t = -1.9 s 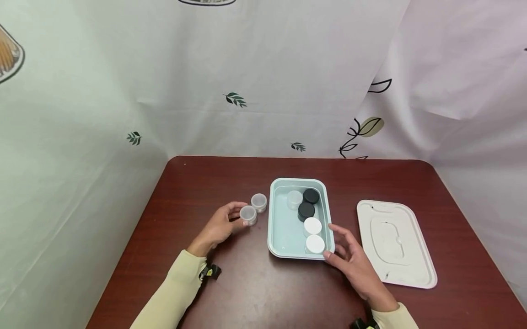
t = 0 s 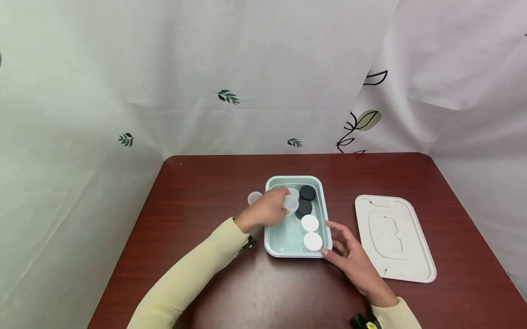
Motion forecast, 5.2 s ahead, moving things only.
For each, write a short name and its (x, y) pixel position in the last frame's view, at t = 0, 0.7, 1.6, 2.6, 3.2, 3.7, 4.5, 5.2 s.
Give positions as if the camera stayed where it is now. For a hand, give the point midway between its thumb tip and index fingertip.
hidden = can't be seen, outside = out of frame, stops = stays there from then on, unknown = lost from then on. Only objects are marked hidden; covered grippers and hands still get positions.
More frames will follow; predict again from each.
small clear plastic jar: (254, 199) (254, 199) (254, 199) (256, 201) (256, 201) (249, 189) (280, 207) (291, 226)
left hand: (286, 202) (282, 211) (286, 202) (251, 193) (252, 200) (246, 188) (278, 206) (292, 227)

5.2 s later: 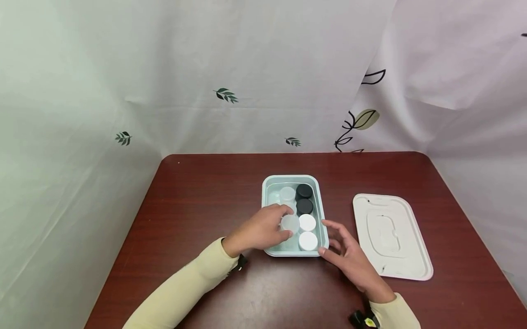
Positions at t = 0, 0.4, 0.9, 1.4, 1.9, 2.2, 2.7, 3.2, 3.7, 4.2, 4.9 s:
white rectangular plastic lid: (391, 235) (391, 235) (391, 235) (391, 235) (391, 235) (391, 235) (391, 235) (391, 235) (392, 236) (394, 240) (402, 234)
left hand: (290, 226) (289, 228) (285, 229) (286, 226) (289, 228) (325, 236) (371, 261) (371, 268) (372, 265) (369, 262) (372, 253)
right hand: (317, 237) (317, 237) (317, 237) (317, 237) (322, 234) (342, 232) (397, 247) (446, 257) (443, 264) (440, 267) (451, 259)

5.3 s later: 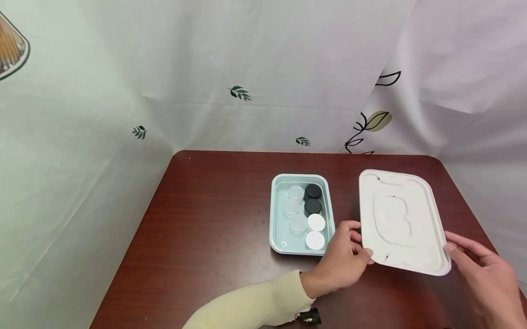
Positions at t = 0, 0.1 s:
white rectangular plastic lid: (402, 220) (393, 213)
left hand: (367, 239) (358, 233)
right hand: (445, 239) (433, 229)

